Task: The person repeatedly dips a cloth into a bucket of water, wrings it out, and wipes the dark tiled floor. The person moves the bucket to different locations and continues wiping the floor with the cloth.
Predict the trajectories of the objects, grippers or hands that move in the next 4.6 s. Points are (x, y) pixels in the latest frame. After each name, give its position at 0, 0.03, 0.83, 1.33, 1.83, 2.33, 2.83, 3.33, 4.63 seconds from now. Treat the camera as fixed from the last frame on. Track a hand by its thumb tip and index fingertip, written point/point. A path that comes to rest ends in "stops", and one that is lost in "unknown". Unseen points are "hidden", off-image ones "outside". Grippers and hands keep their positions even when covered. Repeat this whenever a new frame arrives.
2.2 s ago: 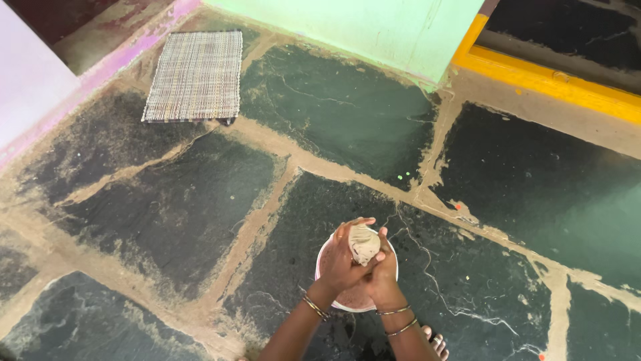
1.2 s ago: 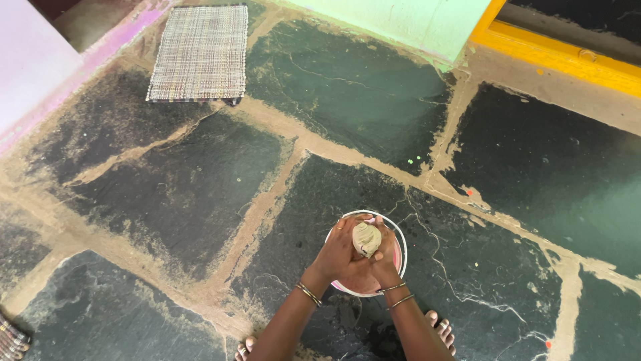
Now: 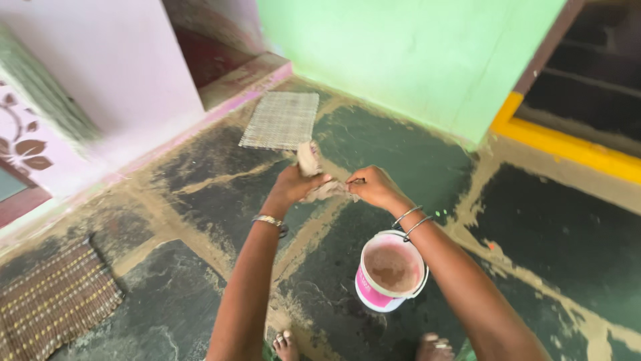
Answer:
beige cleaning cloth: (316, 175) (309, 177) (233, 182) (231, 205) (242, 207) (239, 201) (241, 204) (229, 222) (249, 199)
left hand: (329, 178)/(316, 173) (321, 179)/(307, 172) (200, 187)/(189, 187) (223, 185)/(205, 176) (220, 204)/(208, 206) (214, 199)/(194, 193) (234, 185)/(236, 183) (233, 180)/(231, 179) (238, 207)/(236, 216)
right hand: (346, 188)/(347, 184) (342, 186)/(343, 182) (280, 172)/(282, 161) (243, 205)/(245, 201) (260, 188)/(262, 186) (245, 167)/(252, 171) (245, 171)/(240, 160) (242, 202)/(243, 203) (257, 151)/(257, 150)

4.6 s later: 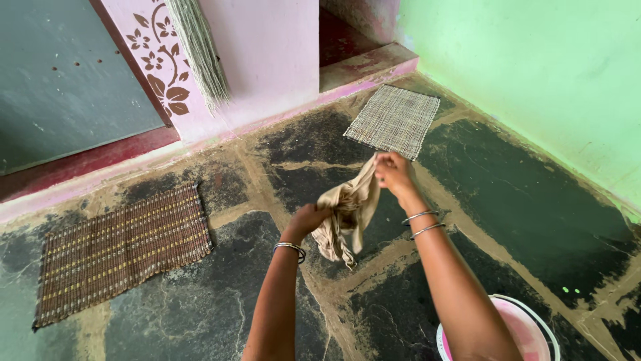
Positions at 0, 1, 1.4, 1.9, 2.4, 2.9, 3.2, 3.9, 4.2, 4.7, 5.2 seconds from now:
beige cleaning cloth: (348, 211) (341, 223) (343, 216) (338, 214) (348, 213) (361, 216) (355, 213) (352, 200) (348, 215) (338, 187) (327, 263)
left hand: (332, 212)/(326, 219) (341, 208)/(329, 197) (317, 189)/(311, 183) (310, 200)/(304, 195) (318, 207)/(318, 200) (356, 190)/(345, 185) (341, 222)/(324, 222) (293, 180)/(289, 177) (301, 199)/(296, 199) (292, 167)/(288, 170) (316, 298)/(311, 289)
right hand: (376, 164)/(375, 162) (354, 179)/(356, 179) (363, 207)/(359, 190) (363, 174)/(369, 171) (375, 158)/(380, 166) (354, 176)/(352, 175) (369, 165)/(368, 164) (387, 162)/(385, 162) (379, 181)/(383, 180) (386, 161)/(388, 163) (349, 261)/(354, 251)

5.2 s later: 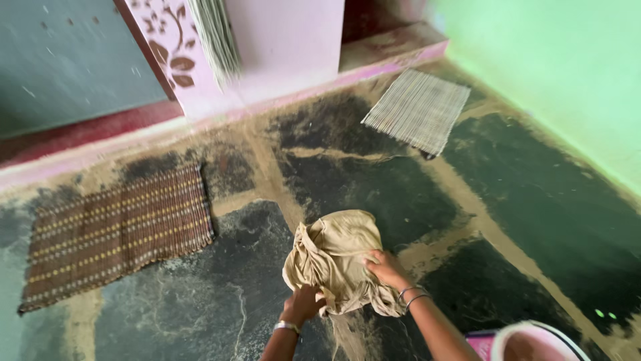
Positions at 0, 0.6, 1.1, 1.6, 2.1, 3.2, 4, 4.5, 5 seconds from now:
beige cleaning cloth: (339, 261) (310, 238) (436, 192) (307, 162) (316, 161) (288, 234) (397, 275) (365, 214) (495, 215)
left hand: (326, 299)/(320, 288) (299, 244)/(282, 242) (338, 200)/(330, 189) (344, 211)/(334, 194) (338, 205)/(332, 193) (282, 254)/(267, 247) (382, 254)/(372, 238) (351, 206)/(345, 192) (357, 207)/(351, 192)
right hand: (363, 261)/(369, 249) (294, 247)/(287, 242) (428, 191)/(446, 185) (280, 174)/(282, 161) (322, 170)/(322, 168) (285, 266)/(279, 249) (357, 277)/(365, 270) (358, 211)/(352, 202) (463, 200)/(475, 195)

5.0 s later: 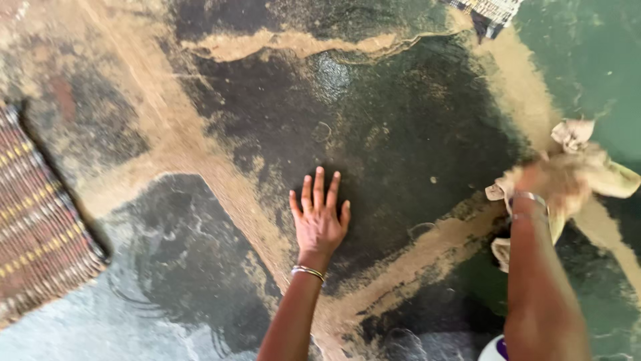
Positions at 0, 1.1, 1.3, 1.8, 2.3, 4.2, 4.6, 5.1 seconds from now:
beige cleaning cloth: (566, 180) (349, 132) (270, 223) outside (379, 142) (363, 257) (510, 294) (333, 332)
left hand: (346, 202)/(335, 173) (299, 234)/(294, 215) (212, 315)/(199, 302) outside (240, 283)/(196, 271) (347, 303)/(324, 267) (365, 319)/(344, 267) (359, 305)/(348, 273)
right hand: (515, 150)/(536, 139) (336, 160)/(343, 137) (239, 254)/(242, 232) outside (373, 170)/(380, 146) (367, 267)/(375, 249) (456, 290)/(488, 280) outside/(305, 334)

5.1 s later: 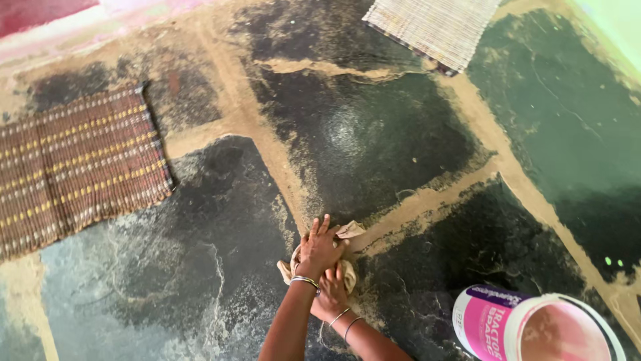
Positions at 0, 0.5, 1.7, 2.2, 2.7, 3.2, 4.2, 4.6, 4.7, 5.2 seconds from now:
beige cleaning cloth: (322, 263) (379, 196) (241, 249) (273, 291) (302, 261) (320, 266) (337, 229) (334, 169) (332, 153) (329, 132)
left hand: (344, 242)/(338, 222) (254, 259)/(238, 238) (202, 284)/(187, 276) (238, 281)/(216, 270) (301, 294)/(286, 271) (298, 271)/(290, 261) (320, 260)/(303, 231) (323, 168)/(304, 149) (323, 155)/(305, 135) (319, 142)/(305, 118)
right hand: (296, 292)/(301, 261) (361, 207)/(380, 186) (258, 261)/(256, 238) (253, 334)/(259, 300) (314, 296)/(306, 269) (338, 275)/(341, 267) (344, 243)/(363, 212) (337, 165)/(353, 140) (335, 147)/(348, 123) (331, 135)/(342, 113)

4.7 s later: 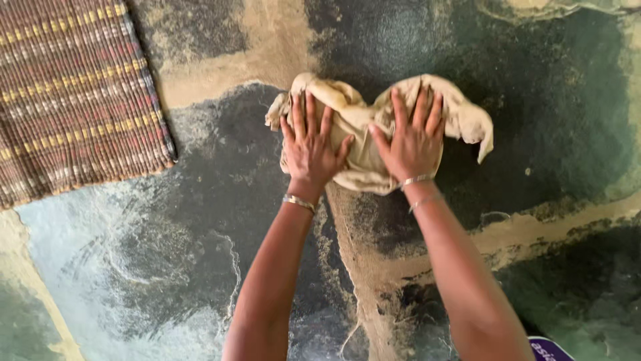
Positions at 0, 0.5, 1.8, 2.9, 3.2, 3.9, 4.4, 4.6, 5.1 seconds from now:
beige cleaning cloth: (366, 133) (366, 99) (307, 185) (276, 151) (316, 249) (397, 135) (403, 80) (406, 80) (397, 119)
left hand: (352, 136)/(329, 101) (349, 114)/(334, 74) (290, 197)/(260, 175) (268, 193)/(245, 166) (321, 280)/(295, 255) (399, 153)/(381, 116) (408, 100)/(388, 57) (408, 102)/(389, 57) (398, 172)/(386, 134)
right hand: (372, 125)/(398, 89) (368, 103)/(390, 70) (310, 214)/(304, 182) (287, 216)/(279, 185) (336, 297)/(341, 268) (418, 143)/(445, 124) (420, 82)/(442, 52) (420, 80)/(441, 44) (407, 159)/(419, 134)

